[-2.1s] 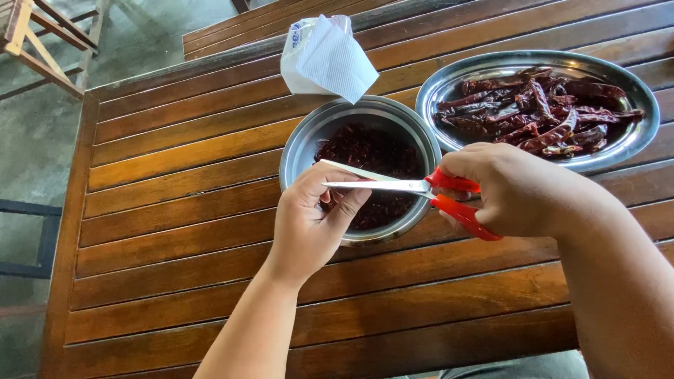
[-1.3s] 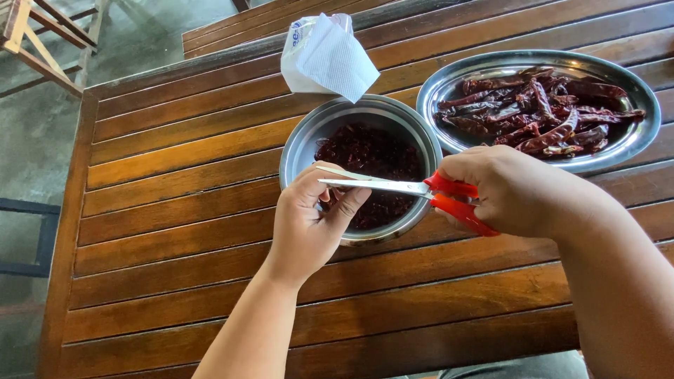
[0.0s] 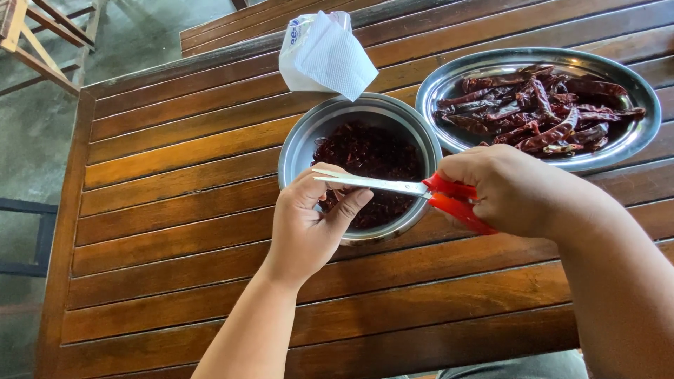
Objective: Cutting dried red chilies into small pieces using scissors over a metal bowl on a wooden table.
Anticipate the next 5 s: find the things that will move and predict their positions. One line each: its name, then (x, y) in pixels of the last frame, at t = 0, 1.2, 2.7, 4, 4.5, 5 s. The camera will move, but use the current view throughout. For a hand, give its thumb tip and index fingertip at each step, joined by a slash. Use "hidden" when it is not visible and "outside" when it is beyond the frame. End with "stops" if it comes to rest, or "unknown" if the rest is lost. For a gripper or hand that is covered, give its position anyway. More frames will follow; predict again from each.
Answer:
red-handled scissors: (414, 188) (416, 191) (424, 152) stops
dried red chili piece: (337, 194) (339, 197) (342, 169) (350, 180) (355, 186) (352, 187)
left hand: (366, 196)/(365, 187) (369, 197)/(369, 190) (350, 180)/(345, 172) (353, 187)/(354, 178) (356, 192)/(357, 189) (352, 191)/(355, 187)
right hand: (442, 203)/(456, 200) (448, 208)/(453, 204) (444, 195)/(460, 170) (444, 193)/(461, 172) (443, 192)/(469, 174) (441, 198)/(462, 174)

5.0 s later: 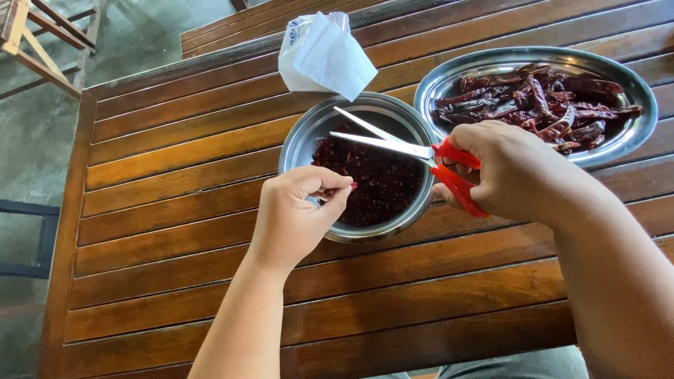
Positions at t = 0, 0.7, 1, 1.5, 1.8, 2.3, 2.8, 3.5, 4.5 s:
red-handled scissors: (421, 153) (408, 171) (408, 167) (396, 179) (392, 183) (393, 183) (395, 185) stops
dried red chili piece: (351, 185) (339, 178) (337, 172) (339, 170) (350, 178) stops
left hand: (350, 189)/(353, 186) (343, 185)/(340, 171) (333, 177)/(334, 159) (336, 179)/(337, 166) (347, 185)/(349, 175) (353, 191)/(353, 177) (355, 190)/(356, 177) stops
right hand: (439, 196)/(460, 172) (425, 211)/(441, 179) (423, 210)/(438, 177) (412, 220)/(421, 178) (409, 218)/(416, 180) (409, 218)/(419, 181) (411, 222)/(418, 186) (435, 202)/(443, 189) (427, 205)/(426, 187)

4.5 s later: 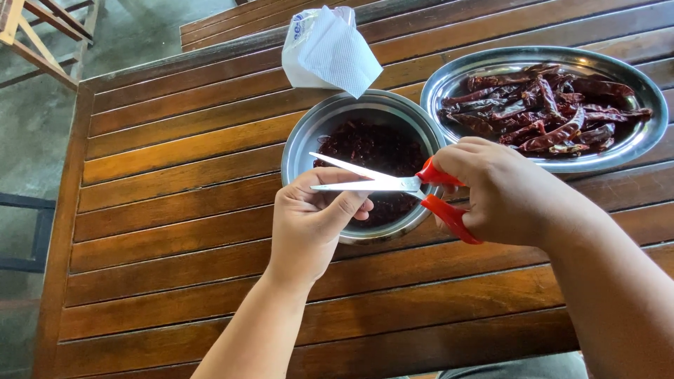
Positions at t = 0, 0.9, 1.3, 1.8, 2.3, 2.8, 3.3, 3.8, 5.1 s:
right hand: (434, 207)/(433, 188) (436, 205)/(451, 193) (435, 210)/(443, 193) (442, 199)/(464, 193) (437, 210)/(445, 195) (443, 199)/(454, 188) (443, 207)/(460, 195) (439, 210)/(450, 194) (441, 205)/(452, 196)

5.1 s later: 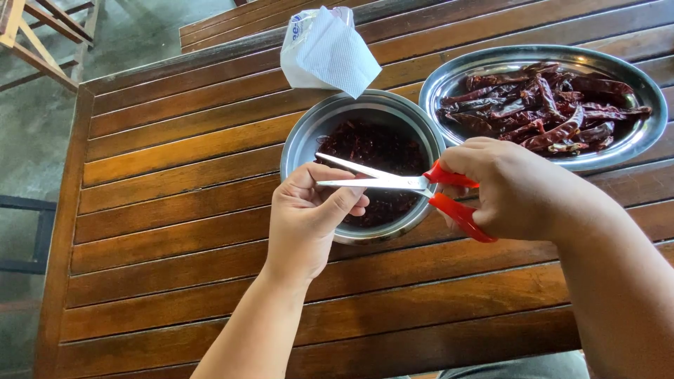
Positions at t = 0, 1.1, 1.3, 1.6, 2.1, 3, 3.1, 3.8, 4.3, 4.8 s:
left hand: (358, 188)/(357, 179) (365, 196)/(364, 187) (365, 195)/(364, 186) (365, 191)/(361, 184) (363, 194)/(341, 194) (362, 192)/(343, 179) (366, 194)/(346, 180) (358, 190)/(335, 178) (362, 191)/(349, 181) (359, 194)/(340, 176)

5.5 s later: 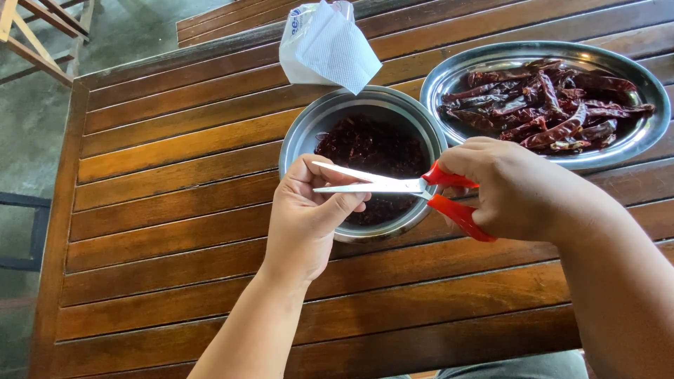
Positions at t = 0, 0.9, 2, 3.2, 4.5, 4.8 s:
left hand: (363, 190)/(347, 178) (360, 188)/(340, 172) (362, 188)/(345, 173) (355, 184)/(339, 171) (352, 181)/(334, 171) (359, 188)/(332, 170)

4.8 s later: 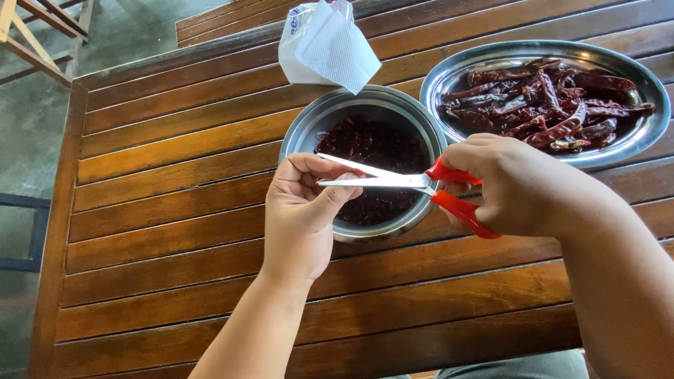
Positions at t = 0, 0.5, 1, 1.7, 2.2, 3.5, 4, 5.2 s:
red-handled scissors: (418, 181) (418, 179) (420, 178) (420, 179) (419, 178) (420, 174) (436, 172) (443, 135)
left hand: (358, 187)/(332, 169) (353, 182)/(334, 169) (353, 182)/(334, 170) (354, 181)/(336, 166) (351, 180)/(336, 171) (352, 177)/(329, 168) (286, 173)/(273, 167) (317, 229)/(291, 237)
right hand: (444, 205)/(448, 190) (441, 195)/(465, 189) (450, 193)/(466, 188) (448, 199)/(461, 192) (441, 191)/(468, 189) (443, 188)/(471, 188) (469, 190)/(475, 189) (472, 168)/(493, 162)

